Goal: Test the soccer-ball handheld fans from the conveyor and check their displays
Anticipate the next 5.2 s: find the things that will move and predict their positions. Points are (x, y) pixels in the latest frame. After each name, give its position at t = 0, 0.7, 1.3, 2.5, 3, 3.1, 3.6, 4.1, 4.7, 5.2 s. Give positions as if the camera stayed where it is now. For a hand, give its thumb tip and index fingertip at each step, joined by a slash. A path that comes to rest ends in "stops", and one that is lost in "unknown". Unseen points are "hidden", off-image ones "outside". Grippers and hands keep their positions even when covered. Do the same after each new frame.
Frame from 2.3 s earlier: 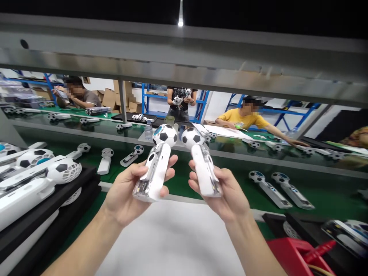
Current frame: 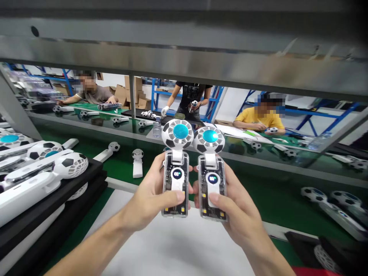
soccer-ball handheld fan: (176, 168) (166, 170) (143, 167) (132, 147) (149, 149) (150, 151) (161, 159) (165, 161) (167, 164) (165, 164)
soccer-ball handheld fan: (211, 172) (226, 180) (213, 185) outside stops
left hand: (189, 192)/(182, 161) (175, 165)/(170, 162) (166, 169)/(155, 166) (145, 161)/(137, 164) (156, 173)/(156, 166) (159, 175)/(157, 165) (171, 185)/(170, 172) (171, 188)/(173, 174) (172, 187)/(170, 175) (176, 190)/(170, 176)
right hand: (209, 187)/(209, 158) (229, 178)/(220, 173) (217, 177)/(203, 175) outside/(204, 264) outside outside outside outside outside outside

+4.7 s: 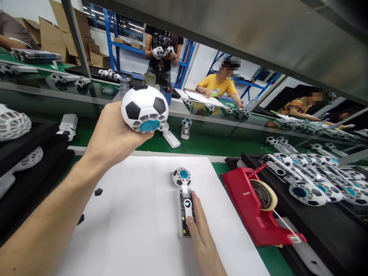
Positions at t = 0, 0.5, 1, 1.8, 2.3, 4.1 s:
soccer-ball handheld fan: (144, 115) (146, 118) (161, 137) (179, 165) (171, 157) (205, 129)
left hand: (153, 129)/(149, 119) (157, 132)/(149, 123) (164, 148)/(160, 140) (189, 176)/(186, 172) (177, 163)/(173, 158) (209, 132)/(204, 130)
right hand: (191, 212)/(193, 193) (191, 212)/(191, 192) (191, 213)/(191, 187) (194, 210)/(195, 185) (193, 202)/(191, 181) (216, 134)/(219, 135)

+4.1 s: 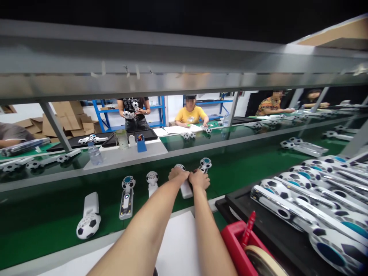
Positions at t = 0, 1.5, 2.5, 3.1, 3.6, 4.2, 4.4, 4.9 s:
soccer-ball handheld fan: (183, 181) outside hidden hidden hidden outside outside outside
soccer-ball handheld fan: (203, 170) hidden outside outside stops
soccer-ball handheld fan: (152, 184) (152, 184) (152, 184) (173, 193) (122, 169) hidden hidden hidden
left hand: (186, 171)/(180, 170) outside/(43, 223) unknown

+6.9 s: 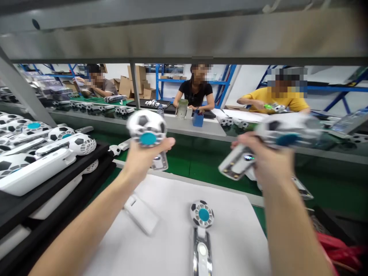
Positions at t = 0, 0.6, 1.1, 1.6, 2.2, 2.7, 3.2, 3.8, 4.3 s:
soccer-ball handheld fan: (151, 141) (353, 197) stops
soccer-ball handheld fan: (266, 147) (262, 165) stops
soccer-ball handheld fan: (119, 139) (119, 139) (157, 137) (160, 159) (170, 147) (158, 137) (153, 131) (157, 136) (158, 137)
soccer-ball handheld fan: hidden (275, 180) (280, 183) (235, 153) (214, 137) hidden hidden hidden hidden
left hand: (174, 139)/(167, 139) (180, 150)/(177, 144) (164, 135)/(161, 129) (167, 162)/(163, 159) (174, 143)/(175, 148) (171, 160)/(177, 143) (171, 159)/(174, 137) (172, 166)/(177, 137) (172, 162)/(177, 136)
right hand: (227, 141)/(232, 140) (247, 164)/(258, 160) (254, 171)/(261, 168) (236, 141)/(239, 138) (219, 140)/(213, 139) (211, 146)/(207, 133) (190, 161)/(190, 140) (191, 166)/(189, 140) (195, 161)/(194, 141)

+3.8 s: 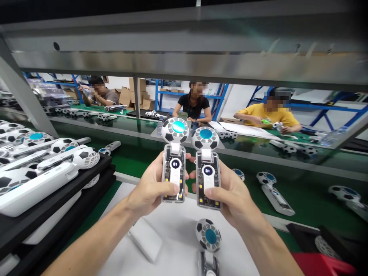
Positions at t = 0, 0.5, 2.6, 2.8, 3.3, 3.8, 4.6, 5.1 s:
soccer-ball handheld fan: (175, 160) (173, 159) hidden (194, 182) stops
soccer-ball handheld fan: (207, 166) (210, 165) (257, 191) (284, 199) stops
soccer-ball handheld fan: (146, 168) (146, 168) (146, 168) (146, 168) (239, 188) (217, 176) (286, 173) hidden
soccer-ball handheld fan: (110, 148) (110, 148) (110, 148) (110, 148) (152, 160) (170, 170) hidden (175, 159)
right hand: (202, 187)/(197, 158) (205, 181)/(202, 159) (222, 175)/(231, 160) (219, 175)/(222, 165) (207, 178)/(210, 173) (206, 179)/(209, 178) (230, 163)/(217, 155) (205, 179)/(207, 152)

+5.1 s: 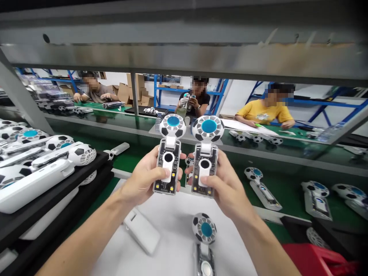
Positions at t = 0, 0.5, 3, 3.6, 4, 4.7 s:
soccer-ball handheld fan: (206, 156) (204, 157) (224, 163) (187, 171) stops
soccer-ball handheld fan: (170, 154) (168, 152) (125, 147) (149, 162) (151, 164) (151, 164)
left hand: (176, 171)/(180, 154) (181, 180)/(177, 150) (148, 146)/(142, 144) (167, 158)/(163, 162) (168, 161)/(165, 167) (169, 160)/(164, 165)
right hand: (201, 174)/(203, 147) (198, 175)/(201, 145) (207, 157)/(213, 157) (163, 192)/(161, 171) (163, 191)/(163, 174) (162, 193)/(160, 175)

